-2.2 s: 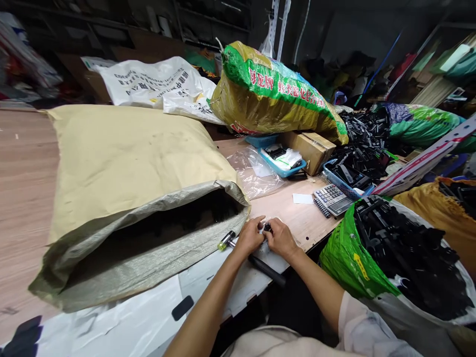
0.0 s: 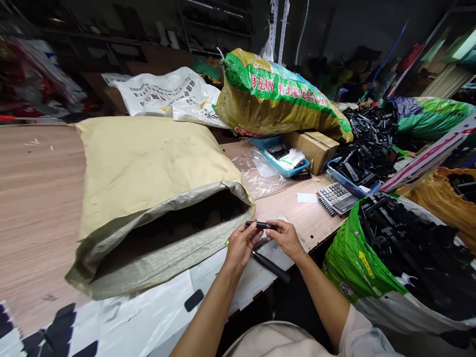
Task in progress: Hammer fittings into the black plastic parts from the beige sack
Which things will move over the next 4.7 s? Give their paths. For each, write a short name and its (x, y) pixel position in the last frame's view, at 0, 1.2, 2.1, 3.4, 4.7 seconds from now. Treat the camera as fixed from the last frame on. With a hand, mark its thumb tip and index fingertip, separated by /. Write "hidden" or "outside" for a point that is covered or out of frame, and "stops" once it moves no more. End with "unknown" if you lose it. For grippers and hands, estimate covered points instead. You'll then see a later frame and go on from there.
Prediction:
black plastic part: (260, 225) (252, 254) (255, 267) (260, 271) (247, 266)
left hand: (256, 223)/(255, 220) (257, 258)/(254, 249) (258, 271)/(261, 262) (263, 275)/(264, 282) (252, 273)/(254, 256)
right hand: (265, 232)/(265, 225) (261, 256)/(254, 252) (262, 265)/(256, 268) (264, 271)/(259, 274) (265, 262)/(258, 253)

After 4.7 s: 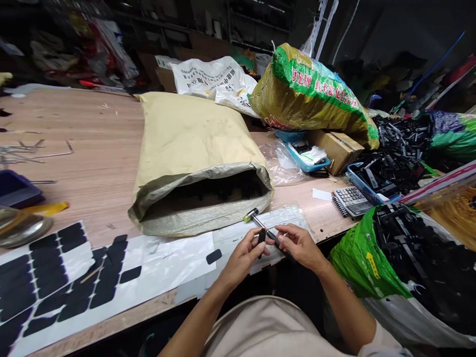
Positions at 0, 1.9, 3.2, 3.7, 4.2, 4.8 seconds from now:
small mallet with black handle: (272, 236) (272, 236) (266, 243) (260, 247) (255, 249) (278, 233)
black plastic part: (262, 237) (268, 231) (243, 228) (243, 231) (244, 231) (240, 227)
left hand: (267, 243)/(268, 232) (254, 249)/(252, 230) (243, 232)/(244, 227) (244, 234)/(246, 229) (243, 234)/(246, 232) (240, 231)/(240, 228)
right hand: (278, 238)/(272, 230) (275, 229)/(274, 233) (271, 244)/(266, 230) (269, 247)/(261, 231) (265, 250)/(255, 235) (279, 225)/(281, 215)

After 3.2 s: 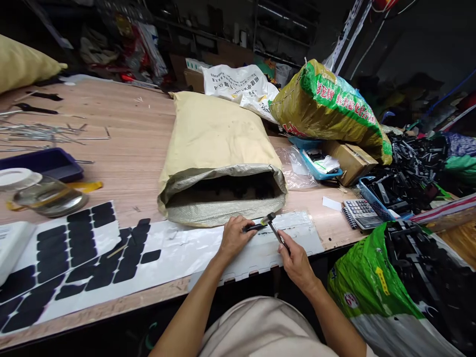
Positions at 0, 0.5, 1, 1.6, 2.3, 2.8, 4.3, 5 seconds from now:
small mallet with black handle: (282, 242) (276, 246) (272, 247) (293, 235) (292, 230) (291, 230) (288, 233) (277, 242)
black plastic part: (254, 227) (253, 229) (255, 229) (253, 225) (242, 292) hidden hidden hidden
left hand: (254, 230)/(255, 226) (255, 232)/(257, 228) (254, 233)/(257, 231) (253, 229)/(253, 226) (249, 291)/(249, 290) (263, 260)/(262, 260) (257, 227)/(256, 224) (256, 227)/(258, 224)
right hand: (282, 246)/(277, 231) (279, 248)/(272, 232) (275, 250)/(266, 235) (290, 227)/(291, 219) (291, 230)/(289, 221) (290, 230)/(288, 222) (285, 236)/(281, 230) (279, 243)/(271, 229)

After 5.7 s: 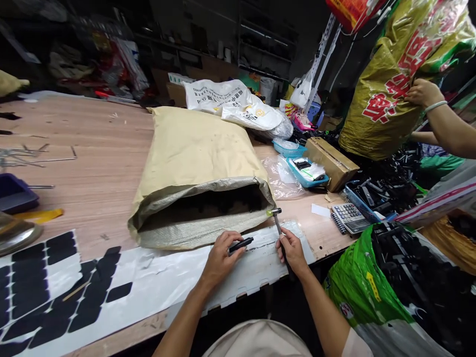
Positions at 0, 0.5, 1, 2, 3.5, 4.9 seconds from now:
small mallet with black handle: (281, 238) (282, 239) (281, 237) (280, 236) (267, 258) (284, 239)
black plastic part: (240, 244) (234, 324) hidden hidden hidden hidden
black plastic part: hidden hidden hidden (247, 210) (241, 245) (238, 313)
left hand: (243, 248)/(244, 243) (242, 322)/(240, 320) unknown
right hand: (280, 235)/(277, 227) (280, 237)/(276, 231) (280, 236)/(276, 231) (279, 235)/(275, 234) (268, 262)/(261, 249) (281, 240)/(279, 232)

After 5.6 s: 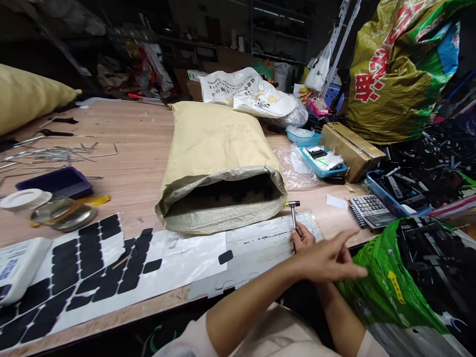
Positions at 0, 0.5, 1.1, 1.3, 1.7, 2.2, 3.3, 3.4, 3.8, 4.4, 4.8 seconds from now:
small mallet with black handle: (296, 228) (296, 227) (296, 225) (297, 228) (305, 233) (295, 237) (284, 241) (296, 228) (300, 226) stops
black plastic part: hidden hidden hidden (258, 216) (258, 230) (259, 229) (257, 231) (257, 231) (259, 242) (248, 294) hidden
left hand: (390, 304)/(378, 242) (317, 212)/(315, 207) (267, 197)/(264, 198) (261, 218)/(260, 215) (261, 232)/(260, 227) (260, 232)/(260, 228) (258, 233)/(258, 233) (258, 233)/(258, 233) (263, 246)/(262, 244) (257, 296)/(255, 290) (272, 286)/(276, 285)

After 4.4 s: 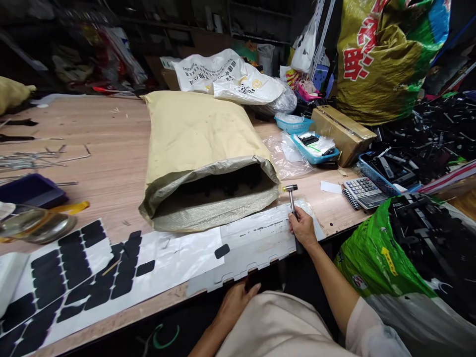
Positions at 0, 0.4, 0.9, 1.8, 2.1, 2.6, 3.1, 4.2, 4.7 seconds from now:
small mallet with black handle: (294, 211) (293, 211) (295, 214) (285, 230) (276, 237) (275, 232) (293, 217) stops
black plastic part: hidden hidden hidden (251, 220) (251, 221) (252, 220) (256, 241) hidden hidden
left hand: (257, 284)/(255, 279) (269, 274)/(273, 272) (258, 185)/(259, 189) (254, 223)/(253, 219) (253, 224)/(254, 220) (253, 224)/(254, 220) (257, 245)/(261, 242) (247, 198)/(244, 199) (228, 194)/(225, 194)
right hand: (290, 214)/(287, 210) (289, 214)/(287, 209) (290, 212)/(287, 209) (283, 234)/(279, 222) (277, 240)/(270, 228) (275, 237)/(270, 226) (290, 215)/(288, 213) stops

